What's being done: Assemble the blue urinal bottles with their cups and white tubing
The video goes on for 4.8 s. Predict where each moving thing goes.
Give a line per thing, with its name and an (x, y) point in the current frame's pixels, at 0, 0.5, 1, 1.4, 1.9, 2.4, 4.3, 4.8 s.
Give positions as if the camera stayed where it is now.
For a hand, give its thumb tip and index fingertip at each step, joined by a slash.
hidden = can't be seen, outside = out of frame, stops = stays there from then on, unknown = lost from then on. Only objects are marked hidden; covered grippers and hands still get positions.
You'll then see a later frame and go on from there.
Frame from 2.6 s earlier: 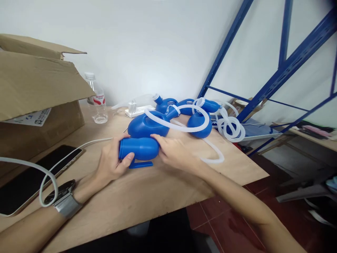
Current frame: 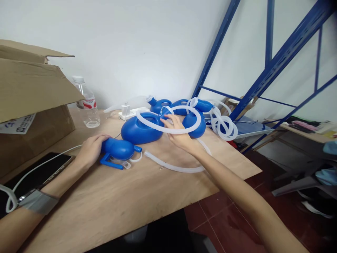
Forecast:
blue urinal cup with handle: (119, 150) (114, 149) (114, 150) (107, 148) stops
blue urinal bottle: (142, 129) (142, 129) (143, 130) (145, 131) (149, 132) (148, 132) (150, 133) (150, 134)
long white corrugated tube: (181, 131) (181, 128) (182, 131) (185, 130) (194, 131) (186, 133) (193, 131) (194, 133)
translucent tube connector cap: (164, 110) hidden hidden hidden (181, 113) (187, 135) stops
left hand: (106, 135)/(112, 139) (102, 134)/(107, 138) (103, 133)/(107, 138) (132, 125)/(127, 114) (148, 125)/(145, 114) (147, 125)/(146, 118) stops
right hand: (167, 126)/(159, 119) (159, 114)/(158, 113) (163, 101)/(160, 107) (166, 90)/(164, 97) (183, 91)/(182, 98) (169, 110)/(171, 118) (169, 113)/(177, 116) unknown

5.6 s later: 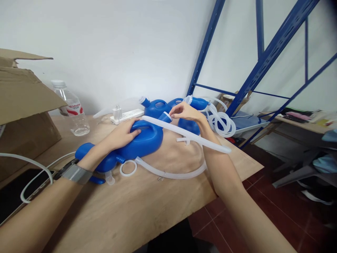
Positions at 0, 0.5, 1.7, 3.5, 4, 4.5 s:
long white corrugated tube: (192, 137) (193, 137) (192, 143) (193, 146) (193, 146) hidden
right hand: (171, 118)/(168, 119) (171, 119)/(168, 117) (169, 116)/(169, 118) (158, 113)/(163, 114) (161, 114)/(164, 114) unknown

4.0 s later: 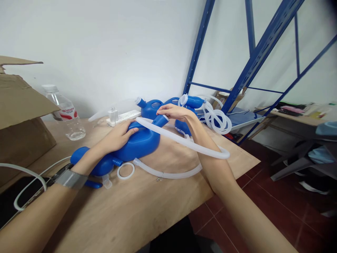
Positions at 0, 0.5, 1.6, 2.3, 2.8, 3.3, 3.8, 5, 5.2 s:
long white corrugated tube: (190, 145) hidden (190, 143) (189, 145) (190, 143) (193, 139) (193, 145) (194, 152) (195, 152)
white plastic ring: (165, 117) hidden (164, 116) (164, 116) (164, 116) (163, 114) (163, 114) (162, 114) (164, 109)

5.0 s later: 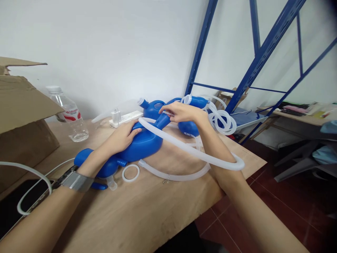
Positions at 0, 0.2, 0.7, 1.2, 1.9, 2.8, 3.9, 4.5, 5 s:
blue urinal bottle: (144, 141) (145, 141) (147, 140) (138, 140) (138, 142) (139, 142) (138, 143) stops
long white corrugated tube: (199, 154) (201, 154) (199, 156) (207, 180) (207, 181) (207, 179) (205, 181) (205, 181) (206, 177)
white plastic ring: (166, 115) (169, 110) (172, 114) (169, 138) (166, 125) (166, 126) (165, 128) stops
left hand: (142, 126)/(142, 121) (142, 126)/(142, 121) (139, 126)/(140, 119) (127, 127)/(133, 119) (137, 130)/(133, 118) stops
right hand: (171, 117)/(160, 115) (174, 112)/(162, 111) (172, 112)/(165, 110) (167, 135)/(164, 130) (163, 129)/(162, 123) (165, 131)/(163, 126) (162, 132)/(158, 121) (164, 128)/(155, 120) (165, 128)/(154, 117)

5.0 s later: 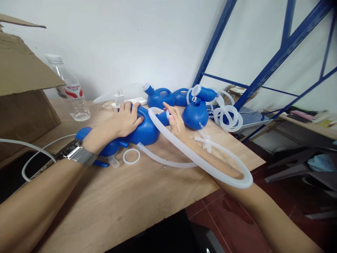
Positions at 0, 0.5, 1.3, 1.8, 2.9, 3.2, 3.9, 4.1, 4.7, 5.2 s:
blue urinal cup with handle: (102, 144) (102, 144) (102, 144) (102, 140) (116, 128) (128, 117) (133, 128) (129, 134) (128, 140) (132, 144)
blue urinal bottle: (141, 126) (142, 127) (147, 115) stops
white plastic ring: (131, 156) (131, 156) (131, 156) (131, 156) hidden hidden hidden (151, 130) (152, 134) (154, 136)
left hand: (142, 116)/(139, 104) (141, 115)/(138, 104) (129, 124)/(122, 107) (131, 129)/(122, 122) (132, 122)/(129, 115) (128, 100)/(129, 93) (125, 132)/(119, 118) (133, 145)/(129, 122) (133, 148)/(127, 128) (140, 156)/(131, 130)
right hand: (171, 115)/(160, 102) (158, 120)/(159, 102) (158, 118)/(165, 99) (146, 155)/(143, 147) unknown

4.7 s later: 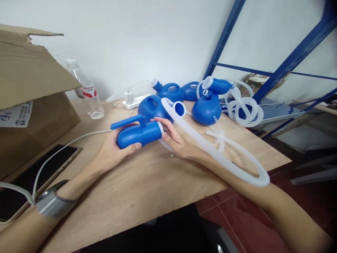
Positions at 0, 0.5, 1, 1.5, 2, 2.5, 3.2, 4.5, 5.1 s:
blue urinal cup with handle: (138, 135) (140, 139) (141, 143) (136, 139) (115, 119) (118, 121) (137, 140) (142, 154) (135, 141)
long white corrugated tube: (222, 160) (221, 159) (221, 160) (222, 160) (222, 145) (218, 152) hidden (215, 155) (216, 152)
white plastic ring: (161, 129) (162, 131) (164, 133) (159, 131) (127, 107) (130, 109) (157, 133) hidden hidden
translucent lid with strap: (126, 138) (126, 138) (126, 138) (126, 138) (126, 138) (132, 141) hidden (165, 152) (156, 137)
left hand: (143, 143)/(137, 124) (150, 150)/(141, 126) (150, 150)/(144, 128) (141, 145)/(135, 125) (124, 123)/(112, 116) (125, 126)/(112, 115) (141, 145)/(136, 131) (145, 159)/(147, 138) (138, 145)/(133, 129)
right hand: (161, 133)/(151, 118) (161, 133)/(150, 120) (156, 139)/(147, 120) (152, 142)/(146, 121) (139, 149)/(132, 131) (140, 132)/(138, 136) unknown

